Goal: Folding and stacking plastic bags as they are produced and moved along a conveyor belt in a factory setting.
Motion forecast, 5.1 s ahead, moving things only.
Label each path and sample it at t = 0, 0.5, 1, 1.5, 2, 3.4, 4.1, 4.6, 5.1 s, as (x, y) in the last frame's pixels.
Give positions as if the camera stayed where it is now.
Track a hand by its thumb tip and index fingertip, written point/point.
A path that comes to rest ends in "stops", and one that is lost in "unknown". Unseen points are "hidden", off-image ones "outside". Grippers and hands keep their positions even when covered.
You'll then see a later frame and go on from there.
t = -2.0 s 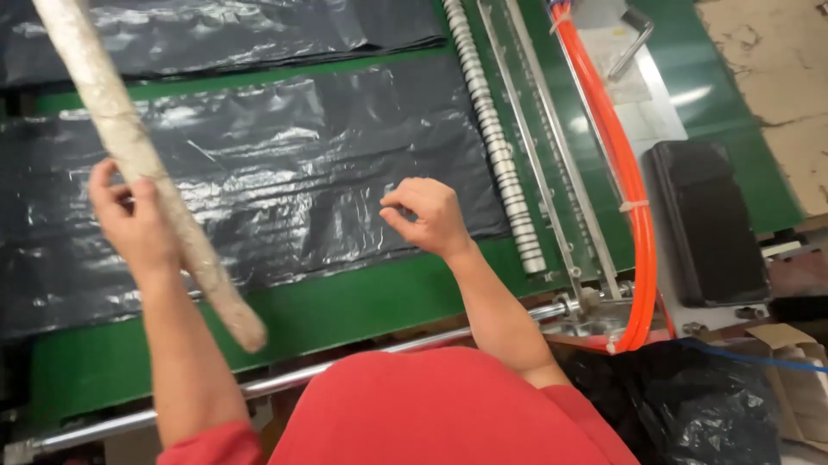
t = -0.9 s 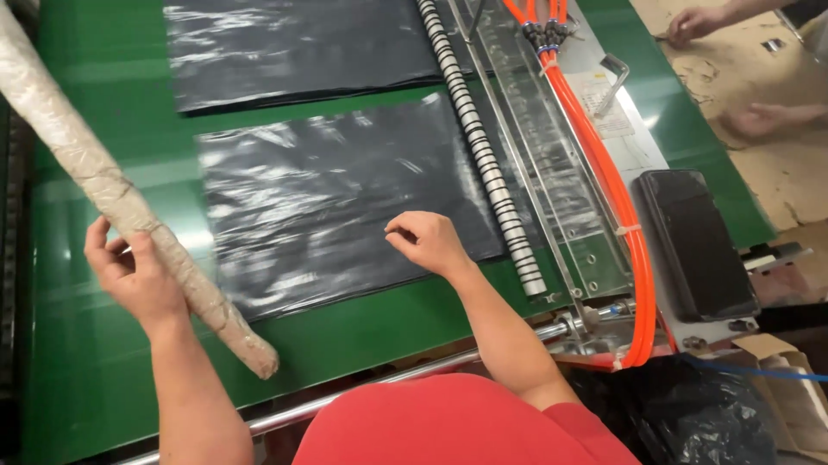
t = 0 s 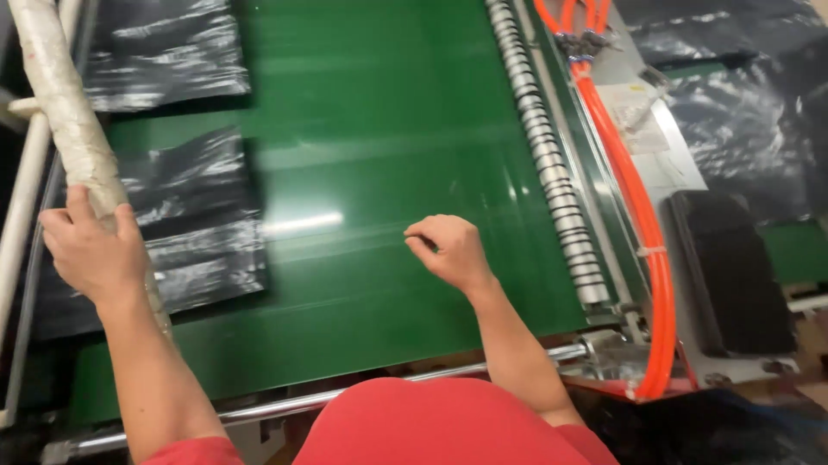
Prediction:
long tape-wrapped stick: (80, 142) (397, 151) (327, 157) (65, 267) (18, 307) (139, 184) (245, 167) (402, 179) (191, 176)
left hand: (124, 207)/(87, 192) (401, 206)/(389, 183) (329, 187)/(311, 162) (57, 265)/(16, 249) outside (150, 205)/(116, 187) (257, 207)/(234, 188) (404, 206)/(389, 184) (201, 213)/(177, 190)
right hand: (411, 235)/(408, 238) (412, 245)/(419, 246) (428, 258)/(433, 242) (427, 272)/(437, 266) (408, 245)/(405, 243) (418, 245)/(417, 229) (412, 244)/(420, 243) (422, 223)/(434, 225) (427, 238)/(432, 212)

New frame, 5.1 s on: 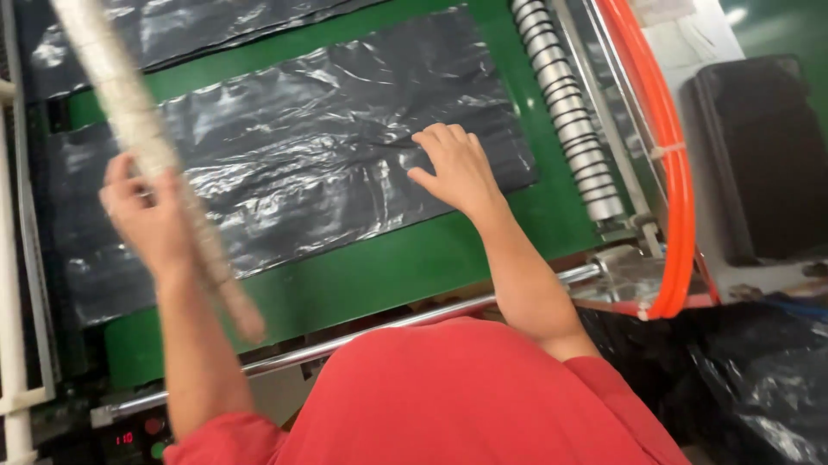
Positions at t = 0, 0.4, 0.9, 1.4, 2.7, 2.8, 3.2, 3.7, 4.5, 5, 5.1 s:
long tape-wrapped stick: (145, 139) (20, 236) (348, 105) (382, 114) (394, 106) (412, 105) (379, 103) (27, 190) (405, 89) (133, 111) (50, 141)
left hand: (169, 178)/(134, 157) (44, 241)/outside (347, 152)/(340, 127) (385, 151)/(366, 124) (398, 152)/(381, 129) (413, 156)/(396, 132) (378, 145)/(360, 121) (62, 217)/(10, 208) (410, 147)/(392, 125) (167, 173)/(135, 151) (100, 200)/(63, 182)
right hand: (414, 171)/(416, 142) (383, 185)/(386, 179) (395, 182)/(412, 183) (395, 193)/(408, 181) (481, 104)/(487, 107) (460, 107)/(464, 117) (422, 177)/(438, 159) (429, 167)/(442, 156) (427, 173)/(437, 160) (409, 179)/(408, 159) (397, 185)/(393, 167)

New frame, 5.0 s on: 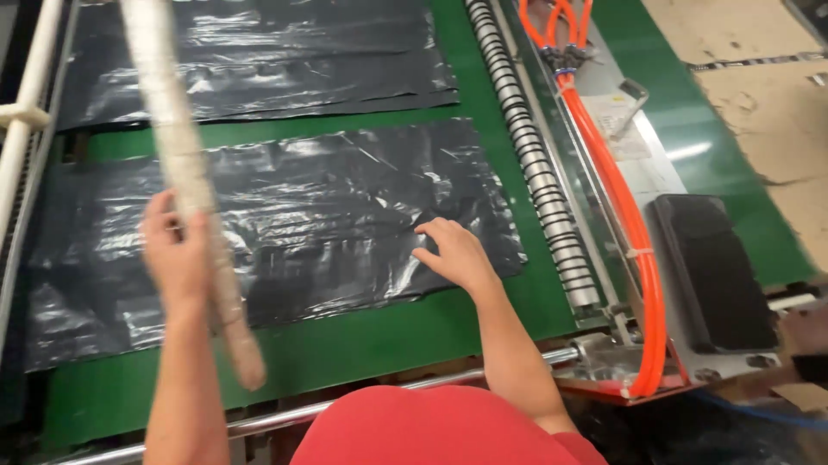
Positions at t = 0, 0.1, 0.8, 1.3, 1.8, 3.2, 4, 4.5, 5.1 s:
long tape-wrapped stick: (184, 161) (99, 176) (325, 155) (405, 174) (78, 211) (329, 174) (176, 174) (416, 207) (111, 288)
left hand: (197, 219)/(173, 195) (125, 236)/(96, 214) (330, 206)/(314, 192) (396, 209)/(381, 188) (107, 252)/(64, 234) (326, 211)/(308, 190) (205, 239)/(176, 219) (404, 246)/(393, 223) (89, 243)/(103, 243)
right hand: (417, 252)/(417, 235) (408, 256)/(405, 240) (396, 259)/(402, 253) (429, 256)/(436, 235) (403, 258)/(398, 243) (421, 264)/(437, 248) (420, 258)/(429, 203) (441, 218)/(458, 192) (450, 203)/(432, 193)

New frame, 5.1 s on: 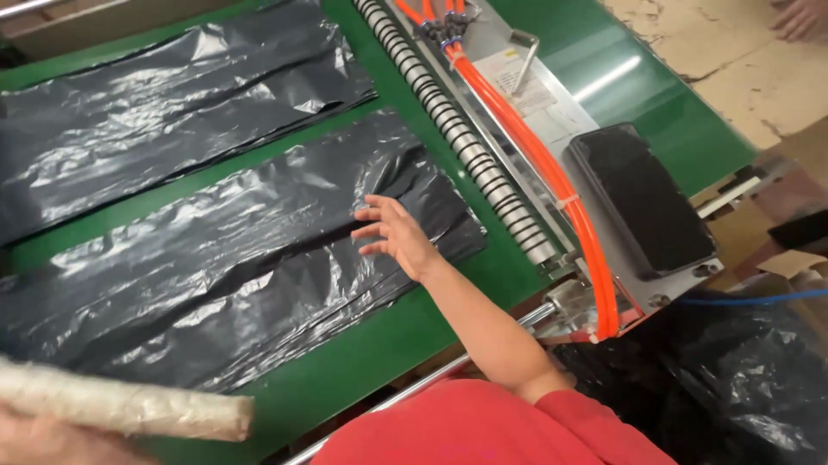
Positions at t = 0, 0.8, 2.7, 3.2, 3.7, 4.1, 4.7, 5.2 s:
long tape-wrapped stick: (65, 398) (303, 193) hidden hidden (91, 318) (19, 336) (263, 196) (338, 187)
left hand: (23, 362)/(40, 356) (321, 234)/(298, 222) unknown
right hand: (382, 204)/(366, 198) (388, 211)/(390, 208) (359, 237)/(361, 217) (362, 230)/(365, 225) (362, 241)/(360, 233) (362, 243)/(356, 230) (370, 234)/(365, 229) (374, 237)/(376, 229)

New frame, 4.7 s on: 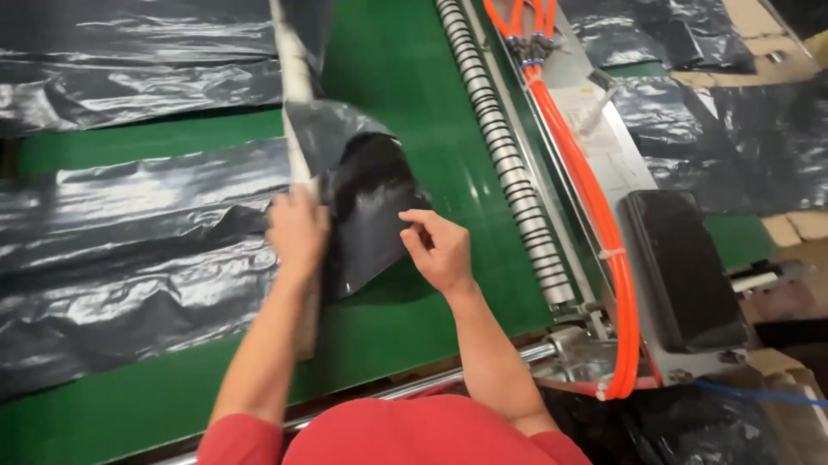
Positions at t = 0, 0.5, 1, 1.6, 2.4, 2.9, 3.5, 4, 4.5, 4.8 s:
long tape-wrapped stick: (300, 161) (376, 172) (41, 240) outside (352, 166) (345, 163) outside (332, 177) (317, 181) (104, 212)
left hand: (321, 213)/(303, 197) (372, 205)/(354, 183) (60, 274)/(11, 249) outside (356, 218)/(341, 195) (349, 205)/(328, 184) (8, 283)/outside (344, 212)/(325, 192) (320, 206)/(299, 187) (123, 253)/(92, 233)
right hand: (404, 226)/(400, 220) (402, 229)/(405, 223) (374, 280)/(379, 270) (406, 240)/(417, 218) (436, 206)/(438, 210) (410, 245)/(429, 224) (340, 278)/(332, 266) (352, 262)/(358, 258) (377, 246)/(385, 241) (379, 242)/(408, 223)

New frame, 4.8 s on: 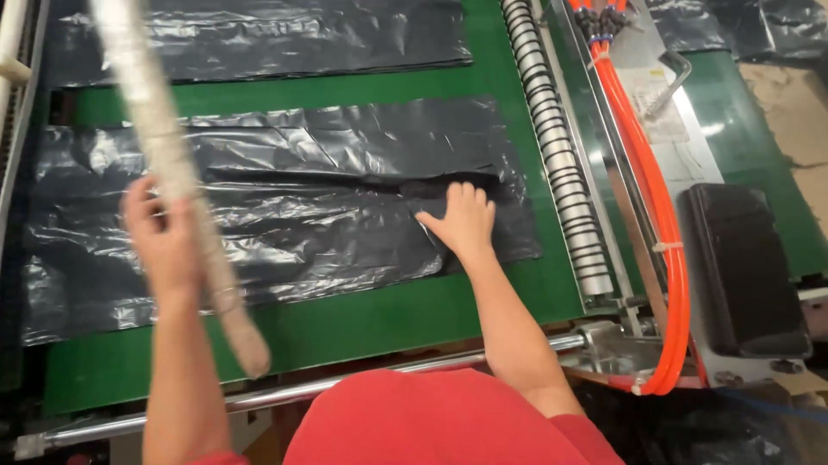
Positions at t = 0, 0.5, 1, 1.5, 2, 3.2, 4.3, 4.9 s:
long tape-wrapped stick: (168, 161) (67, 272) (382, 149) (318, 134) outside (301, 147) (430, 169) (292, 151)
left hand: (183, 202)/(156, 180) (11, 220)/(22, 227) (379, 195)/(363, 174) (312, 186)/(294, 160) (16, 234)/outside (299, 192)/(277, 166) (419, 207)/(414, 180) (292, 185)/(272, 161)
right hand: (417, 217)/(448, 200) (454, 221)/(456, 212) (447, 272)/(465, 271) (417, 209)/(437, 174) (431, 222)/(436, 193) (430, 254)/(436, 228) (467, 207)/(469, 217) (437, 223)/(457, 199)

